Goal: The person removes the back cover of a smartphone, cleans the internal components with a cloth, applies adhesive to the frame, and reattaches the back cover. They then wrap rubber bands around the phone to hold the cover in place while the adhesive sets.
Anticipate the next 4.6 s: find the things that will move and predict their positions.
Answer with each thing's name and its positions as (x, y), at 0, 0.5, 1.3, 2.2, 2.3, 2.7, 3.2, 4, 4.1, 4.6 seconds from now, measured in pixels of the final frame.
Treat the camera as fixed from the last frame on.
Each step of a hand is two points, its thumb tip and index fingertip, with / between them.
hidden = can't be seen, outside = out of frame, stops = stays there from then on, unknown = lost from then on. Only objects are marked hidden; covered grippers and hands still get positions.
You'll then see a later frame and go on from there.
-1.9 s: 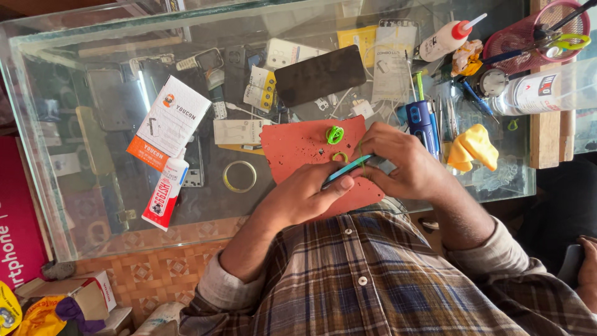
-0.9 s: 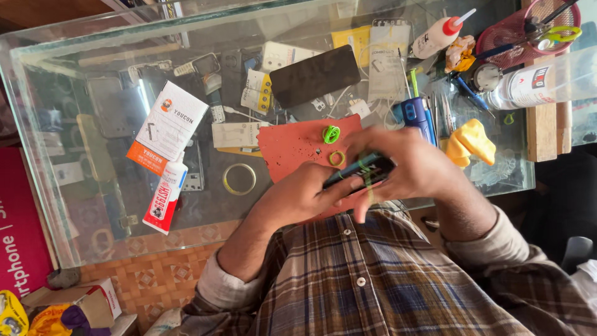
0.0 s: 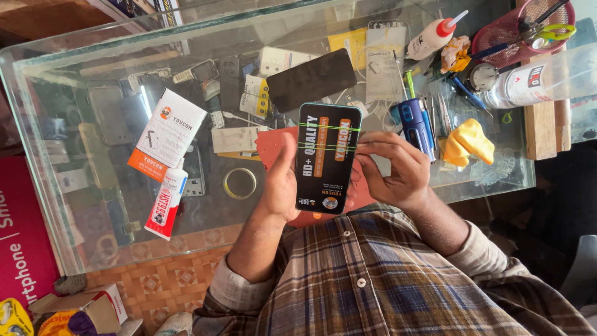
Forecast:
teal smartphone: (327, 159) (327, 161) (278, 165) (300, 162) (301, 161) (259, 169) (288, 175) (351, 180) (356, 176) (321, 178)
green rubber band: (330, 138) (331, 143) (274, 149) (296, 148) (298, 147) (250, 153) (267, 171) (303, 191) (308, 194) (331, 207)
yellow-green rubber band: hidden hidden (340, 154) (332, 154) (330, 152) (344, 161) (351, 180) (363, 171) (368, 165) (401, 129)
left hand: (290, 136)/(349, 152) (293, 141)/(339, 153) (238, 152)/(306, 151) (281, 159)/(316, 149) (280, 160)/(323, 152) (220, 164)/(284, 168) (299, 183)/(304, 157) (351, 189)/(363, 185) (351, 182)/(354, 193) (275, 158)/(345, 163)
right hand: (361, 151)/(365, 146) (365, 140)/(370, 118) (346, 162)/(345, 158) (339, 159)/(345, 151) (337, 153)/(341, 151) (499, 131)/(452, 135) (338, 209)/(339, 167) (361, 188)/(366, 168) (364, 185)/(387, 170) (475, 117)/(485, 79)

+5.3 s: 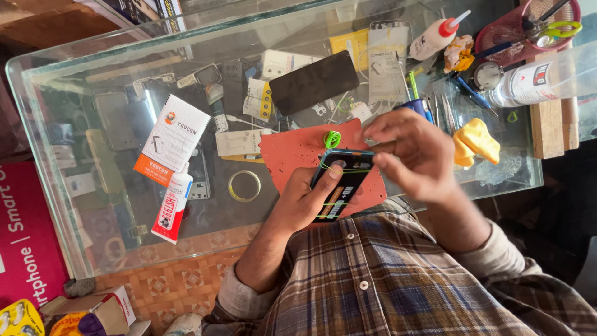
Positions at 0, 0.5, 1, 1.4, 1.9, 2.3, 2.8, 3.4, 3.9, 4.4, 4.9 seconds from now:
teal smartphone: (340, 184) (332, 181) (329, 178) (292, 158) (287, 159) (291, 155) (302, 164) (292, 174) (343, 178) (317, 158) (303, 148)
green rubber band: (331, 207) (328, 209) (325, 206) (296, 186) (296, 182) (302, 178) (310, 189) (297, 199) (306, 193) (315, 186) (315, 181)
yellow-green rubber band: (345, 169) (335, 159) (332, 153) (289, 129) (279, 134) (278, 128) (294, 139) (286, 151) (303, 143) (320, 135) (289, 113)
green rubber band: (346, 104) (346, 104) (346, 104) (346, 104) (349, 107) (352, 105) (338, 141) (362, 155) (346, 162) (348, 149) (398, 124)
left hand: (335, 169)/(353, 184) (299, 153)/(353, 162) (295, 146)/(346, 156) (238, 140)/(295, 118) (256, 147)/(303, 126) (239, 136)/(313, 132) (248, 152)/(325, 133) (234, 159)/(311, 152) (348, 181)/(344, 185) (295, 155)/(331, 152) (262, 140)/(322, 133)
right hand: (375, 154)/(376, 134) (368, 154)/(375, 149) (360, 152)/(371, 141) (362, 121)/(365, 112) (351, 108)/(352, 108) (359, 113)/(357, 108) (352, 136)/(353, 141) (466, 135)/(444, 143) (355, 181)/(346, 166) (381, 139)/(417, 147) (474, 117)/(491, 76)

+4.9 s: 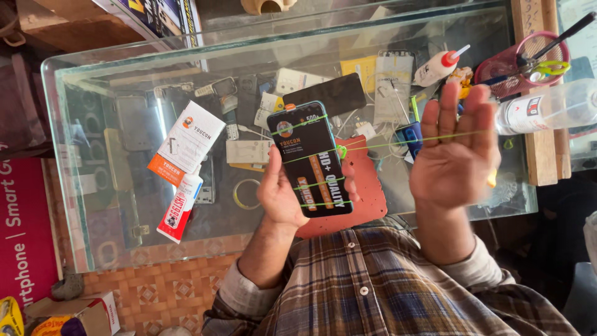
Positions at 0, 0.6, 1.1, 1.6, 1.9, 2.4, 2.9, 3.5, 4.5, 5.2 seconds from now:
teal smartphone: (310, 160) (349, 188) (329, 181) (322, 175) (326, 182) (332, 188) (334, 188) (346, 196) (362, 194) (364, 200)
green rubber band: (319, 191) (331, 215) (316, 209) (317, 206) (318, 211) (328, 216) (331, 215) hidden hidden hidden
yellow-green rubber band: (298, 126) (323, 138) (342, 147) (329, 135) (336, 147) hidden hidden hidden hidden hidden
green rubber band: (401, 143) (378, 180) (331, 177) (325, 169) (328, 178) hidden hidden hidden hidden hidden
left hand: (271, 149)/(329, 146) (349, 183)/(357, 206) (302, 158)/(348, 179) (293, 152)/(346, 170) (294, 152)/(351, 175) (301, 143)/(362, 163) (301, 151)/(355, 152) (323, 183)/(364, 197) (330, 200)/(360, 210) (344, 198)/(374, 208)
right hand: (472, 141)/(488, 105) (363, 218)/(350, 138) (371, 162)/(362, 143) (352, 183)/(356, 174) (370, 169)/(374, 142) (370, 168)/(372, 161) (371, 172)/(375, 162) (372, 177)/(375, 166) (378, 200)/(379, 166) (390, 178)/(394, 180)

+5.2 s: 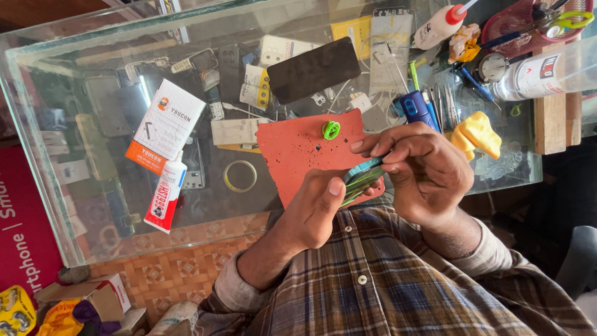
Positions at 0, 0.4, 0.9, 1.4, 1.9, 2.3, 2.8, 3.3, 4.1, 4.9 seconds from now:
teal smartphone: (360, 180) (364, 180) (358, 177) (363, 148) (362, 157) (354, 163) (276, 164) (297, 164) (316, 156) (312, 159)
bunch of green rubber bands: (331, 130) (331, 130) (331, 130) (331, 130) (331, 130) (331, 130) (331, 130) (342, 124) (340, 133) (366, 127)
left hand: (339, 180)/(371, 186) (340, 184)/(376, 188) (331, 175)/(356, 190) (315, 182)/(308, 156) (367, 201)/(334, 159) (352, 188)/(331, 152) (252, 166)/(246, 146) (286, 157)/(286, 140) (332, 157)/(330, 139) (327, 155)/(326, 140)
right hand: (388, 155)/(392, 157) (390, 158)/(395, 162) (362, 177)/(357, 160) (425, 126)/(414, 122) (392, 115)/(376, 114) (379, 125)/(365, 124) (390, 109)/(384, 98) (353, 120)/(358, 117) (350, 136)/(340, 127) (339, 141)/(339, 120)

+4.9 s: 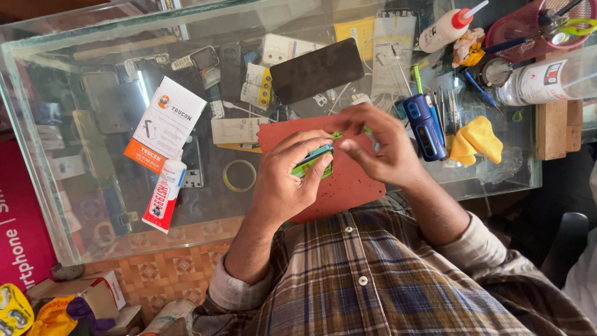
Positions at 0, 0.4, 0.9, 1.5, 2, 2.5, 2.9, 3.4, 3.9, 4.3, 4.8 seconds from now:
teal smartphone: (312, 161) (316, 163) (340, 169) (291, 149) (305, 146) (310, 160) (311, 157) stops
bunch of green rubber bands: (368, 129) (371, 122) (371, 122) (371, 122) (371, 122) (371, 122) (371, 122) (354, 121) (333, 138) (340, 142) (340, 134)
green rubber band: hidden (356, 151) (335, 188) (297, 156) (305, 152) hidden hidden hidden hidden hidden hidden
left hand: (328, 156)/(327, 142) (333, 160)/(332, 146) (333, 178)/(342, 151) (241, 133)/(240, 118) (250, 142)/(256, 125) (314, 177)/(307, 132) (307, 150)/(308, 135) (343, 162)/(324, 124) (330, 148)/(323, 128) (331, 152)/(331, 133) (328, 142)/(328, 132)
right hand: (340, 142)/(341, 121) (382, 151)/(370, 161) (326, 223)/(322, 143) (360, 150)/(368, 147) (362, 150)/(362, 133) (327, 165)/(329, 150) (382, 116)/(379, 105) (363, 124)/(367, 120) (369, 121)/(369, 119) (346, 146)/(349, 134) (354, 133)/(358, 133)

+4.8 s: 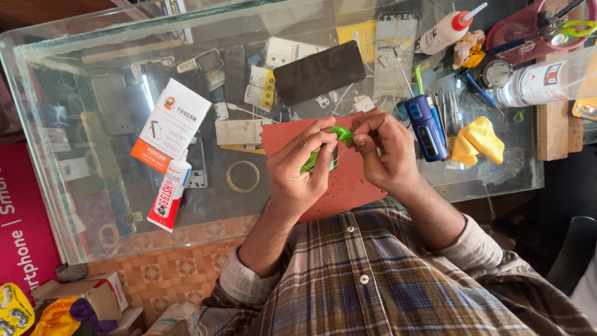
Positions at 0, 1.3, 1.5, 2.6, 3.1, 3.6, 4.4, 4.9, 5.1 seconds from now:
teal smartphone: (317, 157) (318, 160) (315, 160) (319, 160) (317, 156) (322, 160) (345, 170) (332, 166) (332, 165)
bunch of green rubber bands: (342, 134) (337, 137) (335, 138) (340, 134) (373, 125) hidden hidden hidden hidden
green rubber band: hidden hidden hidden hidden (331, 127) (352, 138) (341, 195) (340, 185) (339, 178)
left hand: (331, 142)/(330, 133) (330, 141)/(328, 135) (327, 142)/(323, 135) (334, 144)/(332, 139) (325, 141)/(322, 135) (332, 150)/(332, 145) (333, 180)/(347, 154) (338, 171)/(327, 148) (342, 170)/(320, 145)
right hand: (356, 134)/(360, 134) (360, 128)/(366, 129) (371, 123)/(372, 123) (345, 151)/(352, 137) (390, 107)/(391, 105) (350, 147)/(351, 144) (331, 227)/(327, 151) (327, 223)/(334, 150) (328, 222)/(333, 148)

